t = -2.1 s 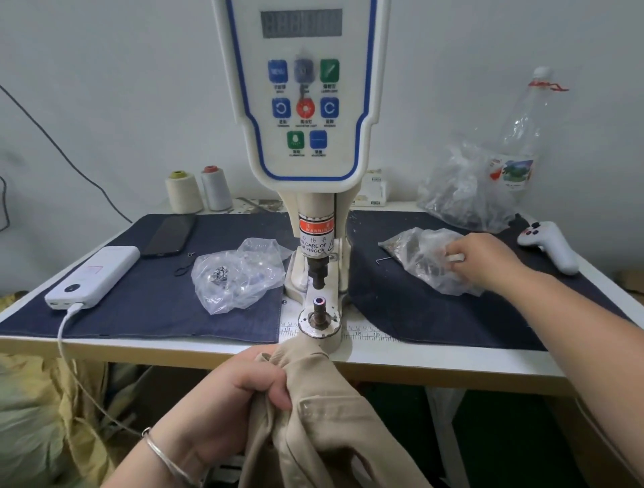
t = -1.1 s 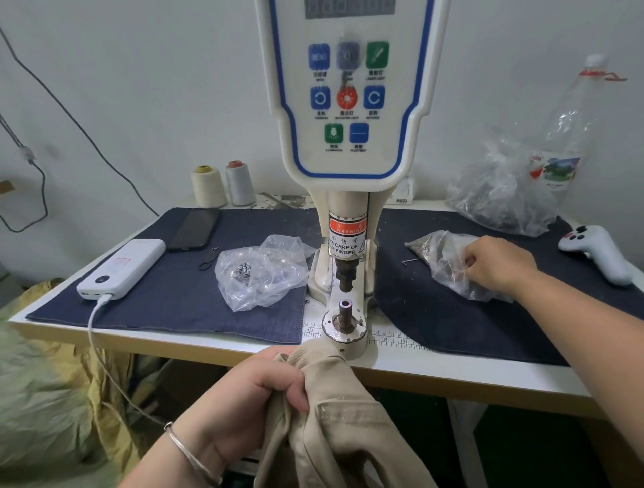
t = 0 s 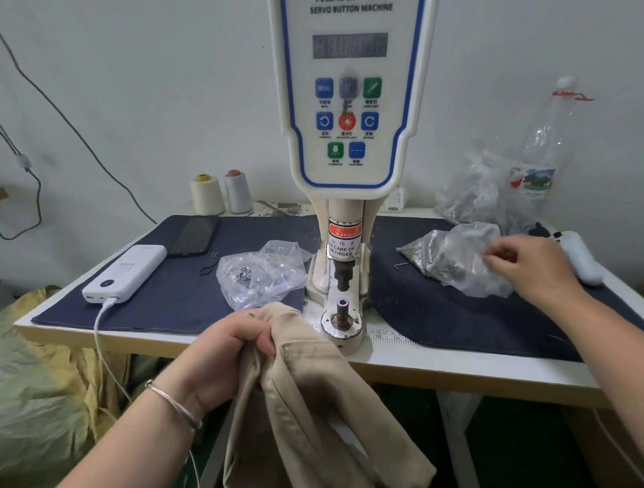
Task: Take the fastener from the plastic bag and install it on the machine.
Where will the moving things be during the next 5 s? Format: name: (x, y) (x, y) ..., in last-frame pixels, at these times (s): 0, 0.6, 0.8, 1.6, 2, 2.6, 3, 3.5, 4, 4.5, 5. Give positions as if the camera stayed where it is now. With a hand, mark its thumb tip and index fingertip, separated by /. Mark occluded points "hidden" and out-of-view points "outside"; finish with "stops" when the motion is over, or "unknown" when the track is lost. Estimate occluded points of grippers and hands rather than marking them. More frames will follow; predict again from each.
beige pants: (310, 408) (297, 383) stops
left hand: (271, 364)/(280, 346) (257, 327)/(246, 310) stops
right hand: (489, 260)/(485, 261) (352, 294)/(352, 296) (356, 296)/(345, 294) (345, 296)/(348, 298) (363, 296)/(362, 296) (352, 304)/(351, 304) (343, 299)/(345, 303) (341, 293)/(343, 298) (347, 295)/(345, 297) (348, 300)/(340, 297) (345, 302)/(340, 300)

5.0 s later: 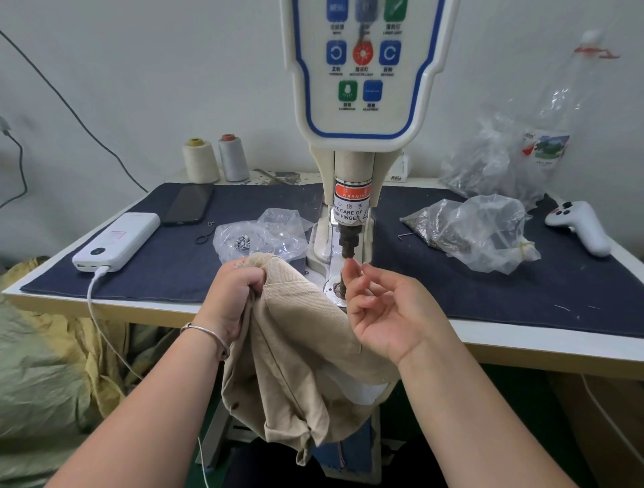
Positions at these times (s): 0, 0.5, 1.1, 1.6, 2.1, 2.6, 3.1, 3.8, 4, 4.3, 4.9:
beige pants: (298, 352) (298, 352) (297, 354) (297, 353) (294, 352) (293, 353) (285, 354) (244, 349) (244, 348) (247, 348) (242, 345)
left hand: (258, 295)/(245, 281) (258, 295)/(246, 282) (258, 295)/(246, 282) (258, 294)/(245, 281) (258, 295)/(246, 281) (258, 295)/(245, 281) (257, 296)/(244, 282) (213, 289)/(198, 273) (215, 288)/(199, 274) (221, 283)/(209, 275) (212, 290)/(196, 272)
right hand: (350, 270)/(345, 267) (350, 272)/(345, 269) (353, 275)/(341, 265) (371, 268)/(343, 265) (375, 270)/(341, 261) (376, 272)/(341, 257) (337, 308)/(330, 301) (250, 231)/(245, 229) (252, 230)/(249, 227) (237, 221)/(251, 221) (250, 227)/(249, 221)

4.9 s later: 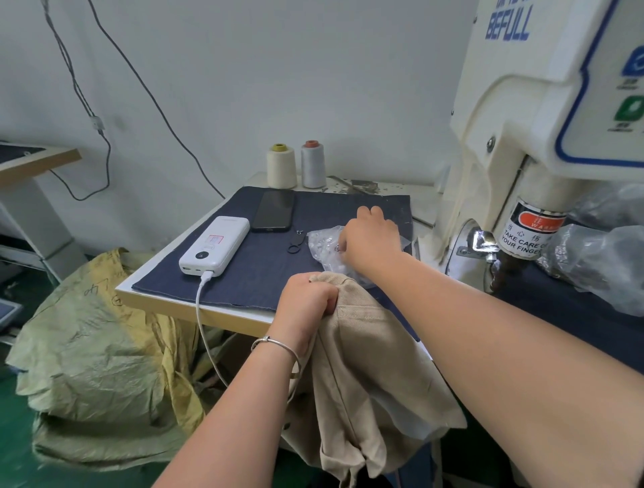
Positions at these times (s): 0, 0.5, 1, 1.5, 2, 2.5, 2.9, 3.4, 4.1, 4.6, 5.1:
beige pants: (364, 374) (365, 375) (365, 377) (365, 378) (359, 377) (363, 380) (362, 379) (350, 385) (380, 386) stops
small metal rivet tack: hidden hidden hidden hidden (360, 229) (355, 220) (347, 212) (386, 301) (571, 319) (566, 321) (576, 325)
left hand: (328, 310)/(315, 290) (325, 307)/(314, 290) (324, 308)/(314, 289) (328, 307)/(314, 288) (327, 309)/(315, 291) (328, 312)/(315, 294) (328, 311)/(316, 294) (329, 307)/(325, 306) (366, 309)/(364, 289) (356, 315)/(347, 296) (352, 314)/(343, 295)
right hand: (348, 240)/(344, 233) (348, 242)/(344, 236) (345, 239)/(340, 233) (339, 239)/(333, 239) (367, 220)/(363, 225) (359, 215)/(354, 221) (353, 212)/(350, 215) (387, 316)/(391, 308) (563, 319)/(578, 321) (585, 314)/(561, 320) (582, 321)/(582, 314)

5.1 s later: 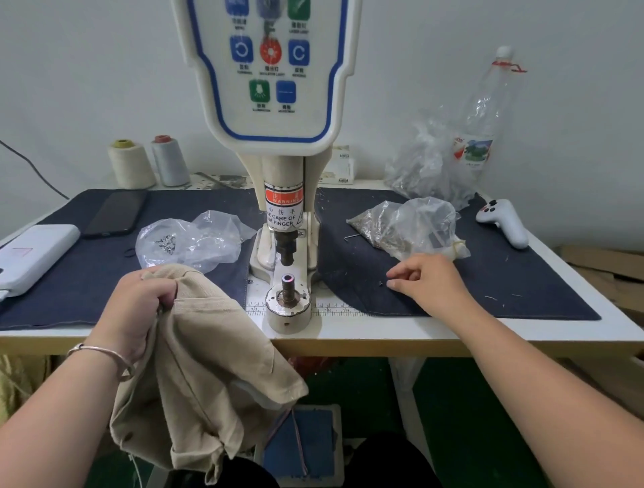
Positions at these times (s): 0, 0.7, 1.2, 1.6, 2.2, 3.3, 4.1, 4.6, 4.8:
small metal rivet tack: (382, 284) (379, 284) (382, 287) (382, 292) (381, 287) (286, 274) stops
right hand: (386, 280)/(385, 274) (379, 279)/(376, 281) (386, 288)/(381, 287) (391, 295)/(383, 292) (378, 287)/(380, 281) (286, 272)/(286, 272) (285, 269)/(287, 268) stops

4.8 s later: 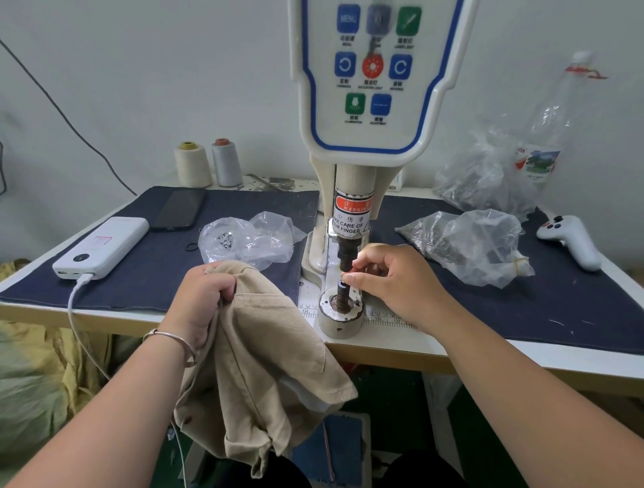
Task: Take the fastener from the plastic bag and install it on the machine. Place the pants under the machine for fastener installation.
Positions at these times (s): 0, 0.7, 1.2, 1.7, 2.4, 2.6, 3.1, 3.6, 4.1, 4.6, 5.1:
beige pants: (259, 364) (258, 365) (258, 366) (275, 446) (372, 445) (379, 410) (377, 371) (366, 363) (358, 365) stops
left hand: (226, 302)/(215, 286) (226, 302)/(214, 283) (225, 306)/(220, 291) (253, 385)/(292, 372) (331, 397)/(319, 386) (324, 343)/(315, 361) (327, 280)/(315, 303) (326, 268)/(295, 292) (319, 280)/(287, 302) (318, 280)/(285, 300) (320, 279)/(288, 295)
right hand: (339, 274)/(346, 273) (339, 278)/(348, 277) (390, 297)/(408, 310) (332, 431)/(332, 314) (413, 381)/(401, 362) (388, 331)/(369, 338) (386, 270)/(374, 298) (384, 268)/(361, 274) (373, 273)/(386, 299) (375, 287)/(379, 306) (372, 284)/(378, 296)

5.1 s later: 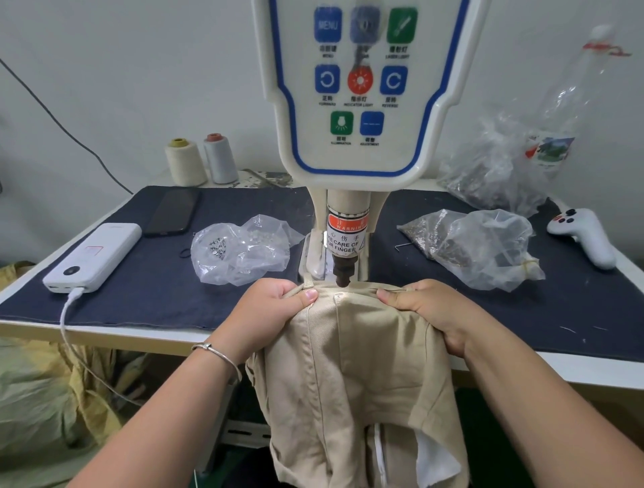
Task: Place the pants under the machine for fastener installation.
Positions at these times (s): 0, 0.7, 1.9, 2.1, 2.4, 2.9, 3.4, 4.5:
beige pants: (356, 382) (355, 386) (355, 386) (355, 387) (355, 388) (364, 396) (381, 460) outside
left hand: (317, 290)/(283, 308) (311, 295)/(285, 316) (312, 299)/(286, 314) (311, 300)/(286, 316) (313, 298)/(285, 314) (313, 303)/(311, 317) (313, 380)/(306, 395) (380, 453)/(388, 457)
right hand: (371, 294)/(378, 305) (375, 294)/(377, 312) (377, 297)/(380, 315) (377, 298)/(382, 316) (377, 298)/(383, 316) (384, 285)/(359, 297) (411, 363)/(372, 371) (425, 447)/(405, 383)

